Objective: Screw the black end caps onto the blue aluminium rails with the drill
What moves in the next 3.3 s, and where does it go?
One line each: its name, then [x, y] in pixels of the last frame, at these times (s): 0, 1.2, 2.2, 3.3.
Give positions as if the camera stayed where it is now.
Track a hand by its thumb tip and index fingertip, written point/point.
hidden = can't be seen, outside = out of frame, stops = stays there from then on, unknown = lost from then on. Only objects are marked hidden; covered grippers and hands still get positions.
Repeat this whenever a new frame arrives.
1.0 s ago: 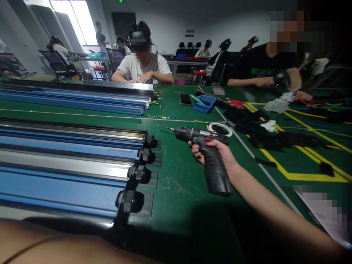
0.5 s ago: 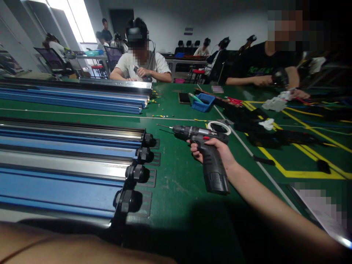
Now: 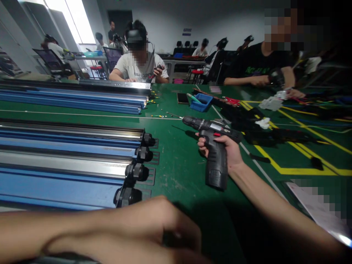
black cordless drill: [213, 143] [237, 142] [198, 145] [196, 144]
left hand: outside [212, 144]/[215, 145] [144, 118]/[144, 119] [145, 122]/[145, 123]
right hand: [216, 140]/[201, 132] [245, 136]/[233, 129] [200, 144]/[185, 141] [200, 145]/[183, 143]

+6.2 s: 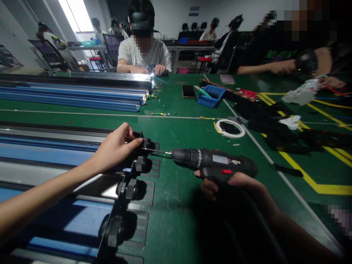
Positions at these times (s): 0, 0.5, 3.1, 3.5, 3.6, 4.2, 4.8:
left hand: [142, 141]/[132, 138] [142, 139]/[131, 137] [142, 140]/[131, 137] [142, 140]/[132, 138] [142, 140]/[132, 138] [138, 140]/[133, 147] [140, 141]/[133, 148]
right hand: [231, 178]/[200, 172] [228, 179]/[198, 171] [223, 176]/[197, 170] [222, 175]/[198, 171] stops

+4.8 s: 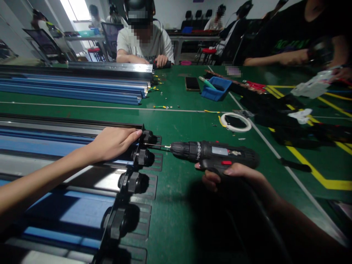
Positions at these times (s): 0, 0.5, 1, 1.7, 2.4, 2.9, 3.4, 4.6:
black cordless drill: [220, 164] [220, 164] [219, 164] [219, 164] [219, 163] [218, 164] [218, 165] [231, 148]
right hand: [228, 169]/[200, 165] [228, 169]/[200, 165] [227, 169]/[200, 164] [226, 168]/[200, 164] [225, 168]/[200, 165] [223, 169]/[199, 165] [221, 170]/[197, 166] [238, 153]/[211, 145]

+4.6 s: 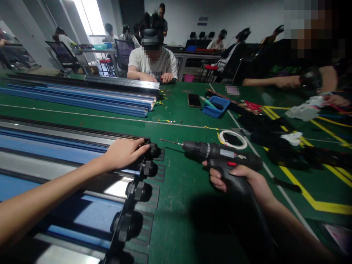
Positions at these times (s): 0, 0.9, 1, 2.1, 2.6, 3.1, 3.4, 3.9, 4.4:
black cordless drill: [227, 166] [212, 157] [212, 157] [211, 157] [211, 157] [211, 156] [211, 157] [213, 158] [252, 153]
right hand: [233, 171]/[210, 161] [214, 159]/[198, 156] [213, 159]/[198, 156] [212, 160]/[198, 157] [211, 160]/[197, 156] [210, 159]/[198, 158] [210, 160]/[198, 159] [214, 161]/[197, 158] [236, 158]/[228, 148]

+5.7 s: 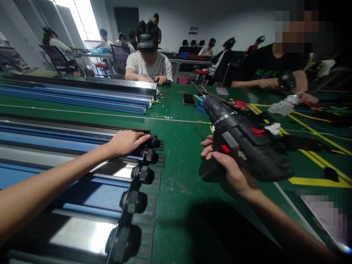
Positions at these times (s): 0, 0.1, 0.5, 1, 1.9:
right hand: [212, 150]/[207, 149] [213, 151]/[207, 146] [214, 149]/[209, 142] stops

